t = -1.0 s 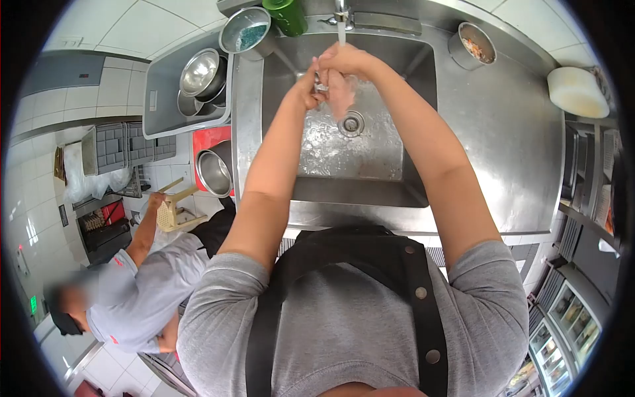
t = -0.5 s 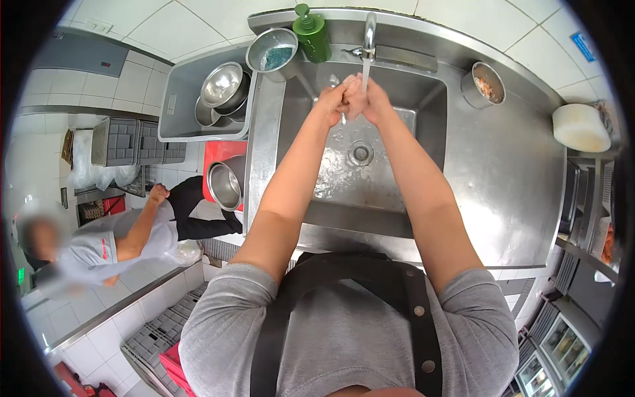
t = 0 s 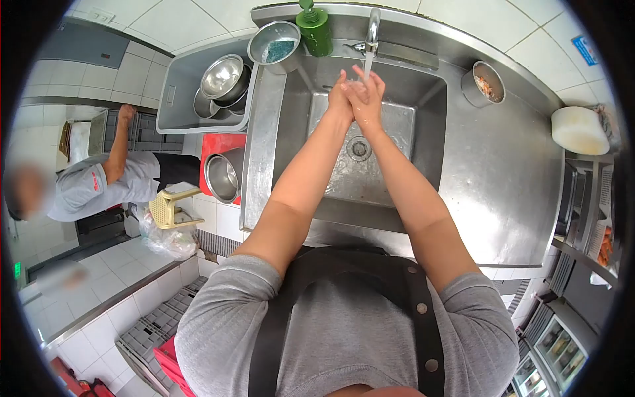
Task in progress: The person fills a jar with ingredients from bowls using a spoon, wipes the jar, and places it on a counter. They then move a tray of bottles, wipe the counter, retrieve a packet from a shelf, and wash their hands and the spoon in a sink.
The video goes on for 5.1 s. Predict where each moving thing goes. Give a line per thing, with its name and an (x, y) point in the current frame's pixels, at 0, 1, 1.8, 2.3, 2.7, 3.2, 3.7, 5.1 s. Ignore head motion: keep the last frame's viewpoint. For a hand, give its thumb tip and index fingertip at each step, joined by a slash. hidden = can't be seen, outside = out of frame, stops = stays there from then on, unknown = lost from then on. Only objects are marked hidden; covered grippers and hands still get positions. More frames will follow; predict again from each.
metal spoon: (331, 88) (346, 75) (365, 183) (326, 208) (336, 197) (411, 205) (467, 295) (519, 349)
small pale pink cloth: (358, 90) (366, 98) (378, 91) (387, 110) (394, 126) (422, 212) (443, 339) (499, 369)
chrome faucet handle: (355, 47) (355, 47) (355, 47) (355, 43) (356, 48) (358, 62) hidden hidden
left hand: (345, 74)/(358, 78) (358, 70)/(357, 94) (374, 186)/(359, 196) (335, 204)/(333, 224) (348, 194)/(342, 214) (424, 220)/(424, 218) (469, 302)/(454, 297) (522, 347)/(520, 346)
right hand: (350, 81)/(356, 78) (371, 84)/(365, 84) (374, 92)/(372, 91) (343, 41)/(341, 39) (385, 123)/(384, 113) (435, 222)/(411, 203) (447, 346)/(448, 332) (498, 371)/(502, 367)

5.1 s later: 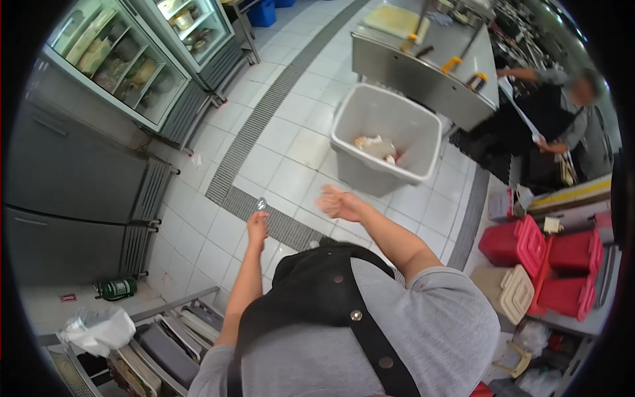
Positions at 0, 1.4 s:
metal spoon: (262, 205) (230, 12)
small pale pink cloth: (328, 201) (222, 18)
left hand: (259, 215)/(264, 217) (223, 19)/(227, 19)
right hand: (329, 193)/(319, 197) (227, 13)/(227, 16)

